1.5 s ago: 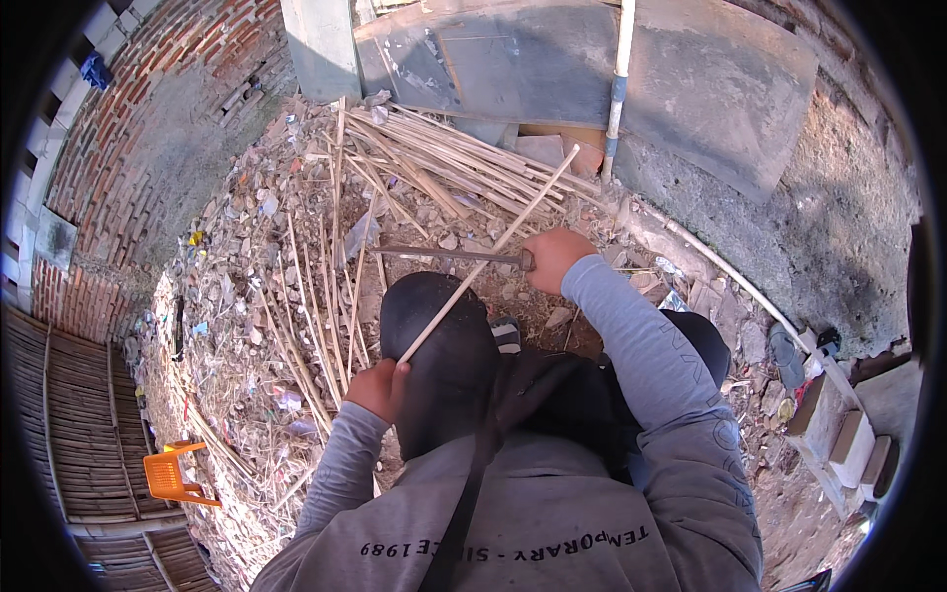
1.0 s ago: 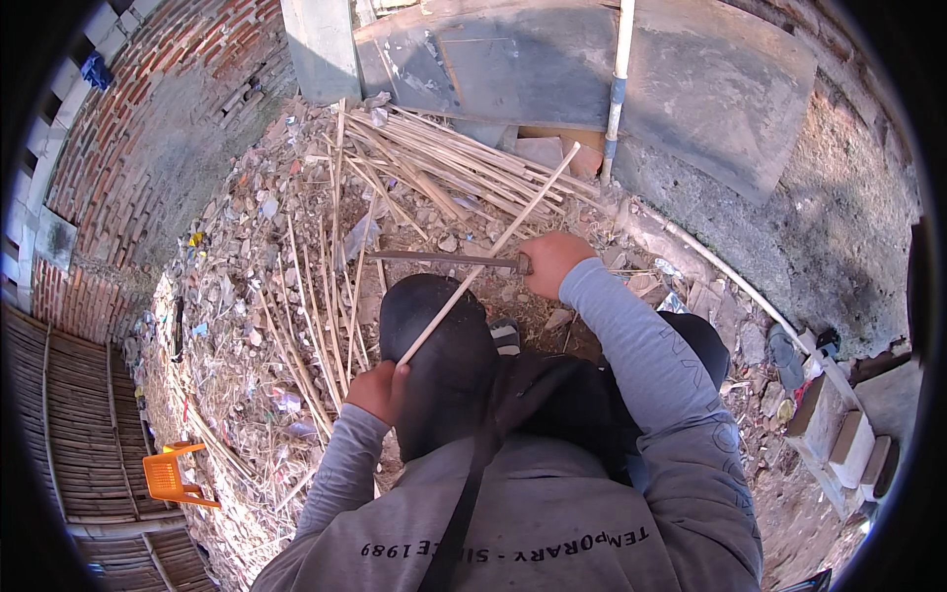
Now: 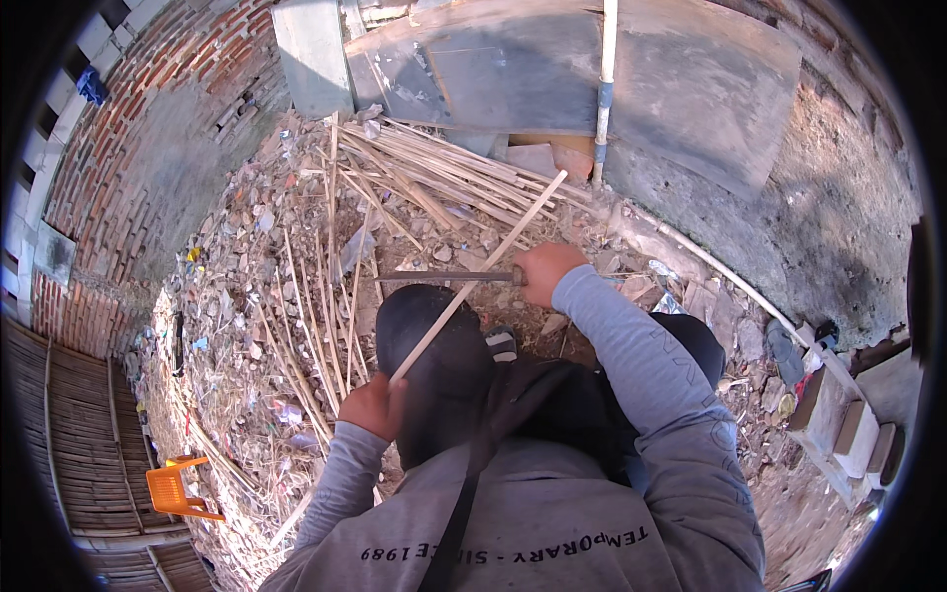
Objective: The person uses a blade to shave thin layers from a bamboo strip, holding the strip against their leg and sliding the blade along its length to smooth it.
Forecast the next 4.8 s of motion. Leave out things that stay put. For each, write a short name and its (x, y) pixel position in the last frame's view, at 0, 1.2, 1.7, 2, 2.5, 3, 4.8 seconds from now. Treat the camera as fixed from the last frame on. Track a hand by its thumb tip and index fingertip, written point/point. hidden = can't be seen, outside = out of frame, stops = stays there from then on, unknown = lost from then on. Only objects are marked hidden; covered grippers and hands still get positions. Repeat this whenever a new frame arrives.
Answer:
long knife with wooden handle: (451, 275) (446, 269) (446, 267) (444, 267) (444, 266) (442, 265) (436, 261)
pale bamboo strip: (479, 277) (479, 266) (481, 263) (480, 261) stops
right hand: (532, 286)/(528, 278) (527, 283)/(527, 272) (526, 283)/(527, 271) (524, 283)/(524, 270) (524, 282)/(524, 269) (522, 281)/(524, 268) (511, 284)/(519, 272)

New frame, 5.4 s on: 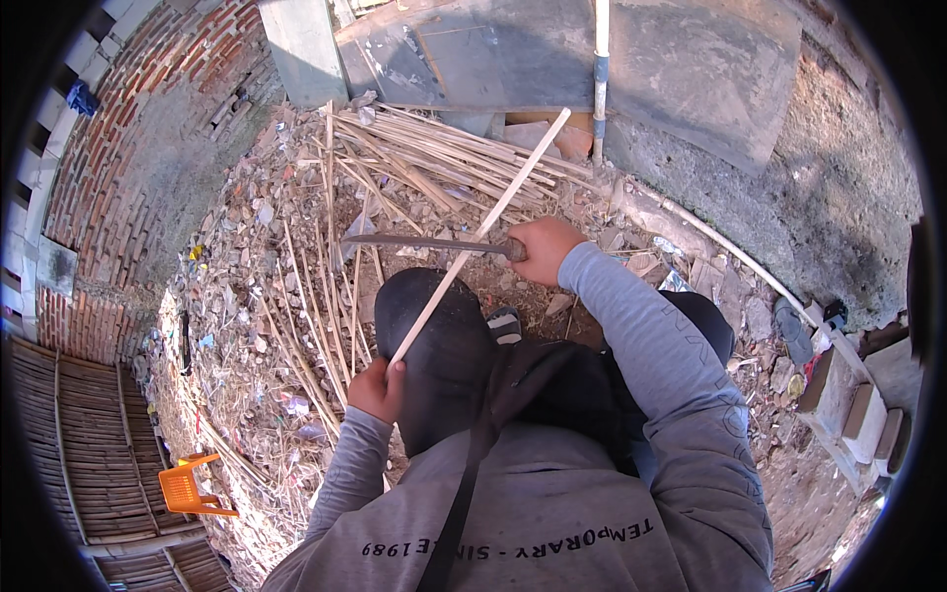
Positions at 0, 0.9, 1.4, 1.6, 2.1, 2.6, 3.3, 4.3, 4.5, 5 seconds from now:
long knife with wooden handle: (436, 243) (452, 251) (452, 243) (435, 287) (437, 274) (440, 254) (440, 241) (429, 257) (422, 290) (443, 231)
right hand: (517, 264)/(519, 252) (538, 260)/(537, 248) (534, 258)/(533, 247) (521, 282)/(521, 269) (521, 276)/(520, 265) (524, 268)/(525, 254) (527, 263)/(526, 249) (515, 272)/(517, 257) (507, 289)/(504, 274) (519, 258)/(523, 243)

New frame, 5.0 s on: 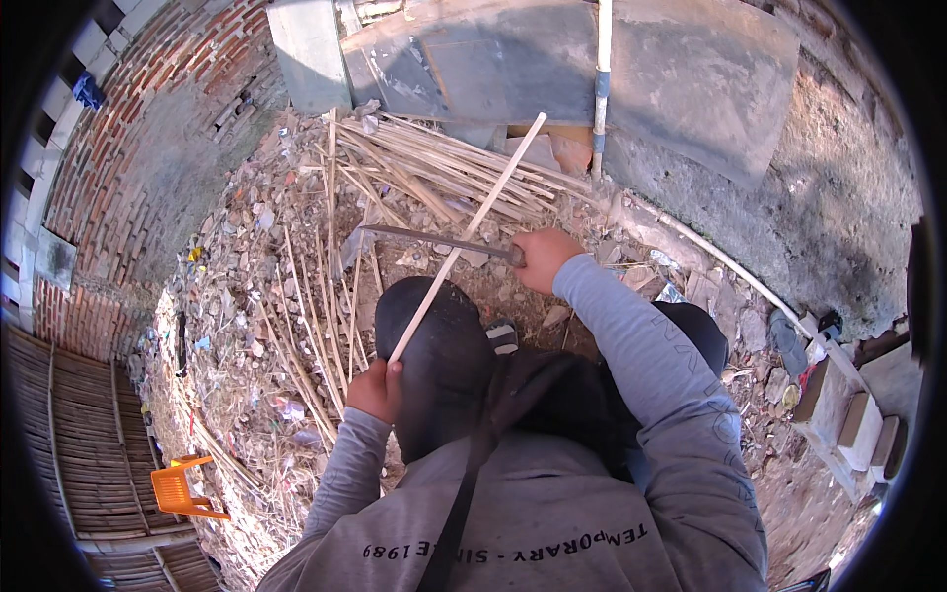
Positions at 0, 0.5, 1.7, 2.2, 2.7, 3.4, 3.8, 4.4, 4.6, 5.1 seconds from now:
long knife with wooden handle: (444, 241) (424, 277) (432, 256) (433, 255) (431, 255) (432, 254) (448, 247) (447, 258) (450, 244) (464, 244)
pale bamboo strip: (466, 237) (464, 231) (461, 230) (461, 230) (463, 226) (462, 227) (465, 233) (469, 237) (469, 238) (479, 266)
left hand: (396, 363)/(386, 379) (394, 362)/(385, 378) (394, 362)/(387, 378) (393, 362)/(386, 378) (395, 360)/(386, 379) (395, 361)/(385, 380) (394, 361)/(384, 378) (398, 366)/(387, 382) (397, 362)/(385, 378) (397, 388)/(384, 401)
right hand: (518, 269)/(522, 255) (508, 289)/(508, 277) (513, 278)/(515, 266) (509, 277)/(515, 263) (510, 279)/(515, 267) (510, 280)/(515, 269) (523, 272)/(531, 259) (529, 274)/(533, 262) (531, 269)/(532, 258) (543, 264)/(543, 251)

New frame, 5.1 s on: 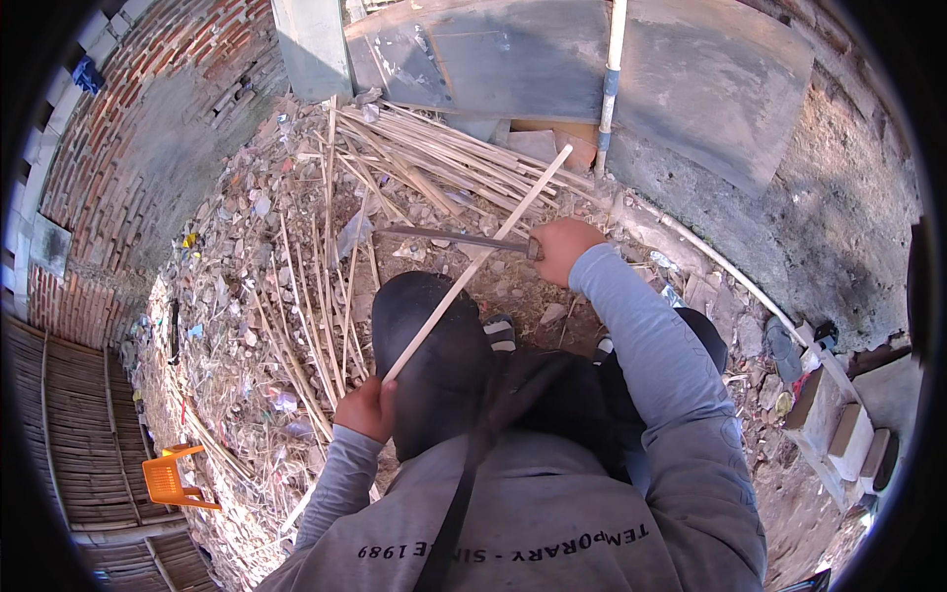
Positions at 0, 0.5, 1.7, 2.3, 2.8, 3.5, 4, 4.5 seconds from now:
long knife with wooden handle: (463, 238) (442, 280) (508, 207) (545, 173) (515, 189) (498, 197) (581, 197) (580, 233)
pale bamboo strip: (478, 262) (474, 265) (474, 272) (475, 272) (427, 251) (312, 310) (351, 267) (351, 267)
left hand: (393, 384)/(379, 397) (389, 398)/(378, 412) (389, 393)/(379, 402) (391, 401)/(377, 407) (382, 413)/(367, 415) (295, 389)/(281, 384) (350, 357)/(348, 357) (434, 287)/(426, 292)
right hand: (543, 261)/(543, 248) (529, 283)/(527, 270) (562, 232)/(567, 220) (581, 214)/(591, 199) (561, 222)/(571, 206) (568, 231)/(571, 208) (616, 233)/(620, 207) (611, 244)/(614, 236)

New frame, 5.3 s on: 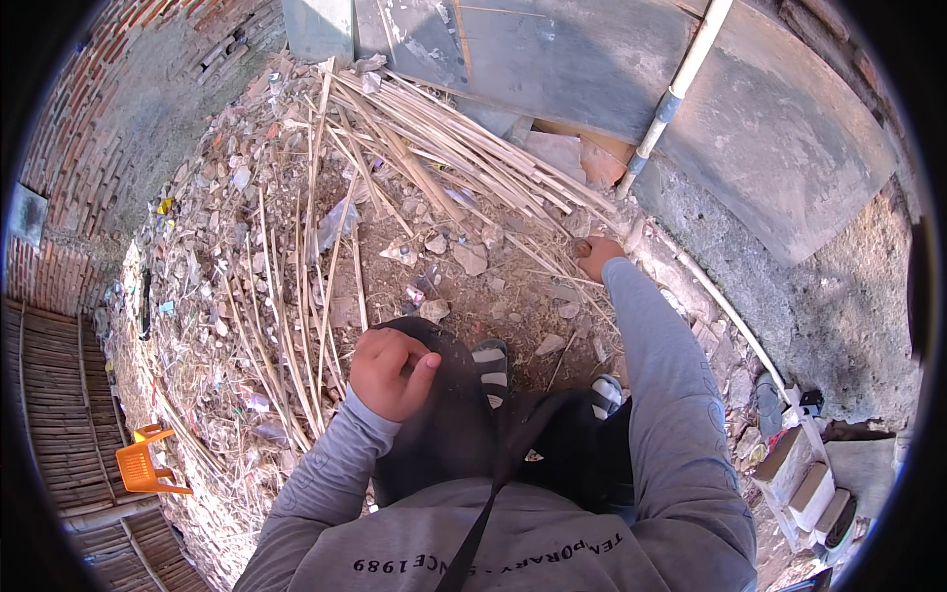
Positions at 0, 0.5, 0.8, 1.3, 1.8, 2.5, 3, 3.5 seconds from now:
long knife with wooden handle: (564, 232) (525, 311) (587, 273) (614, 305) (605, 295) (600, 291) stops
long brownish bamboo strip: hidden (403, 184) (403, 184) (403, 184) (403, 184) (403, 184) (403, 184) (387, 171)
left hand: (435, 355)/(421, 358) (425, 352)/(411, 359) (408, 266)/(402, 275) (457, 247)/(456, 247) (456, 242)/(451, 246) (452, 262)/(439, 252) (469, 245)/(473, 248) (453, 240)/(448, 240)
right hand: (582, 254)/(589, 244) (572, 313)/(557, 300) (634, 298)/(626, 270) (660, 336)/(655, 313) (652, 328)/(647, 304) (646, 324)/(642, 302) (645, 324)/(640, 302) (641, 318)/(637, 297)

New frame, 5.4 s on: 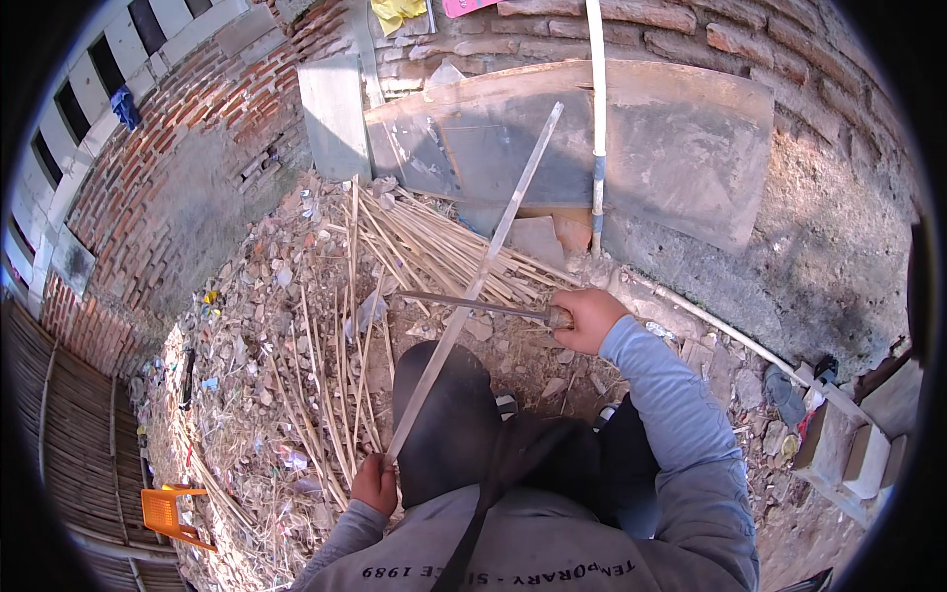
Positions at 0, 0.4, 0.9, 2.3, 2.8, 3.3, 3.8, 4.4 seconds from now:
long knife with wooden handle: (485, 305) (473, 345) (530, 291) (475, 335) (464, 346) (469, 322) (472, 333) (502, 294)
long brownish bamboo strip: (478, 281) (500, 287) (521, 319) (509, 314) (504, 308) (504, 298) stops
left hand: (387, 467)/(386, 465) (398, 450)/(392, 457) (396, 446)/(388, 452) (399, 444)/(389, 442) (400, 440)/(392, 447) (401, 435)/(392, 447) (398, 433)/(390, 443) (391, 425)/(396, 446)
right hand: (558, 333)/(555, 308) (545, 358)/(544, 338) (565, 322)/(568, 310) (548, 346)/(551, 328) (542, 347)/(544, 329) (551, 334)/(549, 317) (548, 340)/(545, 320) (562, 322)/(565, 306)

